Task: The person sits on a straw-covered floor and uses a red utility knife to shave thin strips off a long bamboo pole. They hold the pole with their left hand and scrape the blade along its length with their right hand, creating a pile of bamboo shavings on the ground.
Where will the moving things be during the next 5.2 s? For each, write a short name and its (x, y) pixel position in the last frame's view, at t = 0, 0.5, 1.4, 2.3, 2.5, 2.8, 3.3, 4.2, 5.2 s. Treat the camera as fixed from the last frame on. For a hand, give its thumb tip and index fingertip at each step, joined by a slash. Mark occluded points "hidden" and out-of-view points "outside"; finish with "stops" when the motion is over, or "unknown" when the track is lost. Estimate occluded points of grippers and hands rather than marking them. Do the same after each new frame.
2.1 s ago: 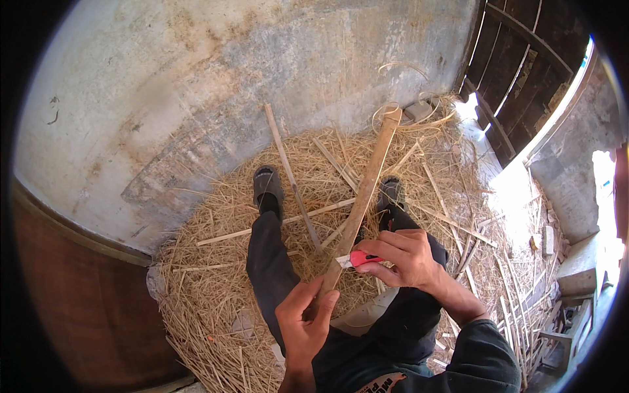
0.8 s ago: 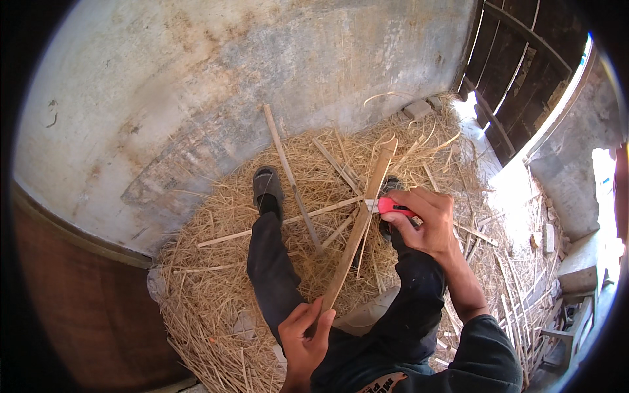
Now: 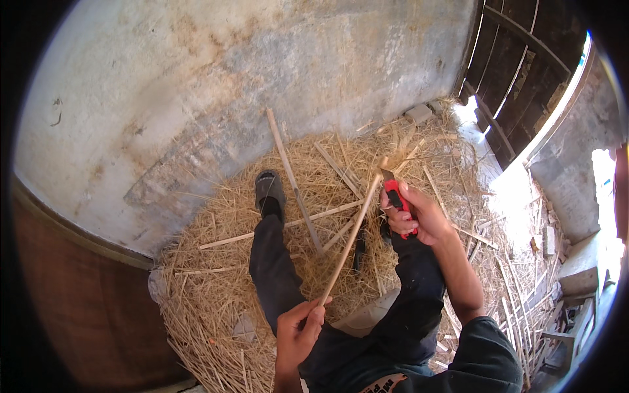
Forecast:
long bamboo strip: (352, 239) (156, 264) (363, 241) (397, 228) (402, 225) (399, 184) (415, 164) (407, 162) (395, 164)
red utility knife: (396, 198) (399, 225) (449, 198) (471, 176) (472, 175) (461, 185) (395, 260) (373, 268) (384, 249)
left hand: (321, 308)/(326, 299) (146, 271)/(148, 245) (377, 295)/(371, 284) (328, 309)/(318, 263) (334, 297)/(325, 278) (338, 278)/(330, 270) (351, 283)/(350, 279) (363, 280)/(348, 266) (353, 278)/(344, 280)
right hand: (402, 183)/(380, 198) (383, 234)/(376, 222) (432, 185)/(420, 191) (455, 162)/(445, 172) (457, 159)/(445, 170) (476, 177)/(447, 161) (381, 273)/(388, 243) (366, 280)/(372, 251) (376, 261)/(384, 236)

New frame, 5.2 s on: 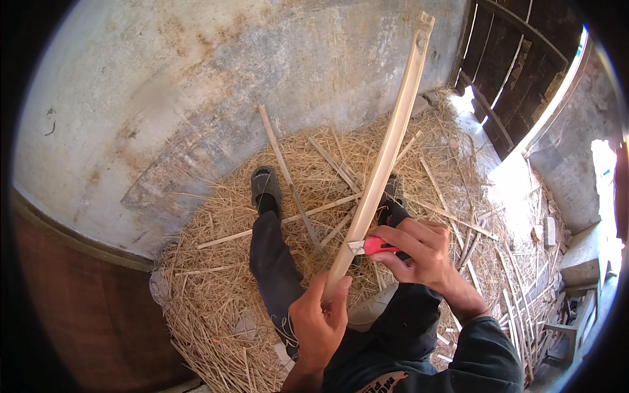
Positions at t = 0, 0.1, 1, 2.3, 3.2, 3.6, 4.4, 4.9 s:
long bamboo strip: (387, 157) (384, 159) (364, 175) (373, 187) (377, 223) (375, 215) (376, 176) (374, 176)
red utility knife: (377, 246) (377, 245) (388, 238) (384, 224) (421, 154) (417, 160) (368, 260) (370, 257)
left hand: (347, 276)/(339, 278) (345, 277)/(338, 280) (335, 293)/(336, 305) (332, 303)/(328, 316) (335, 322)/(326, 335) (330, 314)/(322, 321) (343, 291)/(334, 297) (342, 292)/(333, 299)
right hand: (370, 258)/(377, 233) (369, 258)/(376, 231) (374, 249)/(379, 229) (375, 233)/(381, 214) (413, 153)/(414, 148) (422, 150)/(402, 161) (360, 272)/(366, 249) (362, 268)/(367, 247)

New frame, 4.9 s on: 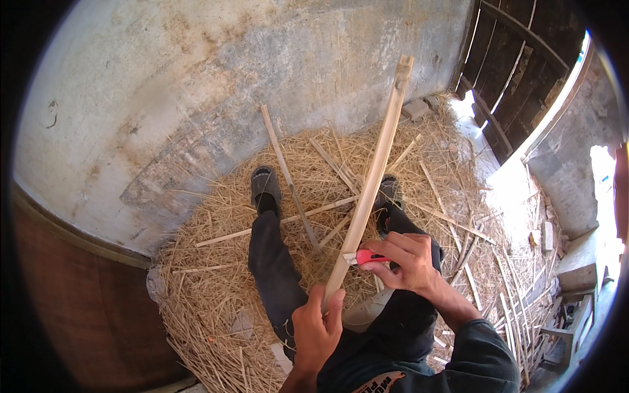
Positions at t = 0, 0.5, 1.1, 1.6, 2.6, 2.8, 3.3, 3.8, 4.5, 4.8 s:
long bamboo strip: (375, 177) (372, 193) (381, 229) (367, 182) (374, 211) (378, 228) (382, 219) (375, 182) (370, 173) (372, 174)
red utility knife: (370, 256) (384, 226) (424, 165) (369, 252) (398, 192) (417, 162) (421, 166) (383, 239) (367, 263) (367, 263)
left hand: (342, 291)/(332, 298) (341, 301)/(331, 309) (343, 317)/(335, 325) (333, 284)/(338, 302) (341, 307)/(336, 316) (343, 317)/(337, 326) (342, 312)/(333, 320) (343, 290)/(345, 286) (351, 284)/(352, 279) (356, 279)/(354, 277)
right hand: (361, 268)/(367, 247) (377, 234)/(382, 220) (431, 153)/(413, 166) (362, 261)/(364, 246) (391, 199)/(394, 189) (409, 161)/(413, 156) (428, 152)/(411, 162) (371, 251)/(373, 232) (361, 275)/(364, 253) (360, 275)/(363, 253)

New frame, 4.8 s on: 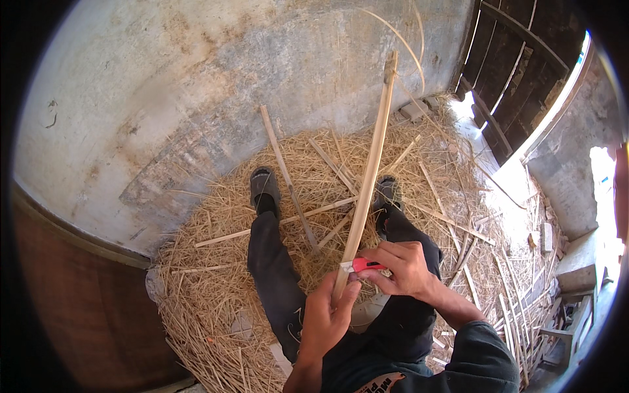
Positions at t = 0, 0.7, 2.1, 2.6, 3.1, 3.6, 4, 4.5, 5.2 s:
long bamboo strip: (371, 175) (369, 175) (385, 234) (392, 222) (376, 180) (372, 181) (369, 188) (384, 233) (392, 228)
red utility knife: (366, 264) (364, 262) (427, 164) (429, 178) (379, 256) (367, 260) (371, 249) (426, 165) (435, 173)
left hand: (355, 280)/(353, 279) (347, 280)/(345, 286) (350, 320)/(344, 323) (348, 310)/(342, 313) (343, 284)/(352, 291) (341, 283)/(348, 290) (342, 288)/(346, 296) (350, 317)/(350, 323) (346, 308)/(337, 310)
right hand: (359, 277)/(361, 255) (359, 274)/(363, 253) (426, 162)/(420, 162) (439, 165)/(418, 174) (370, 267)/(373, 249) (360, 271)/(363, 253) (367, 256)/(367, 244) (418, 165)/(419, 164) (440, 162)/(419, 164)

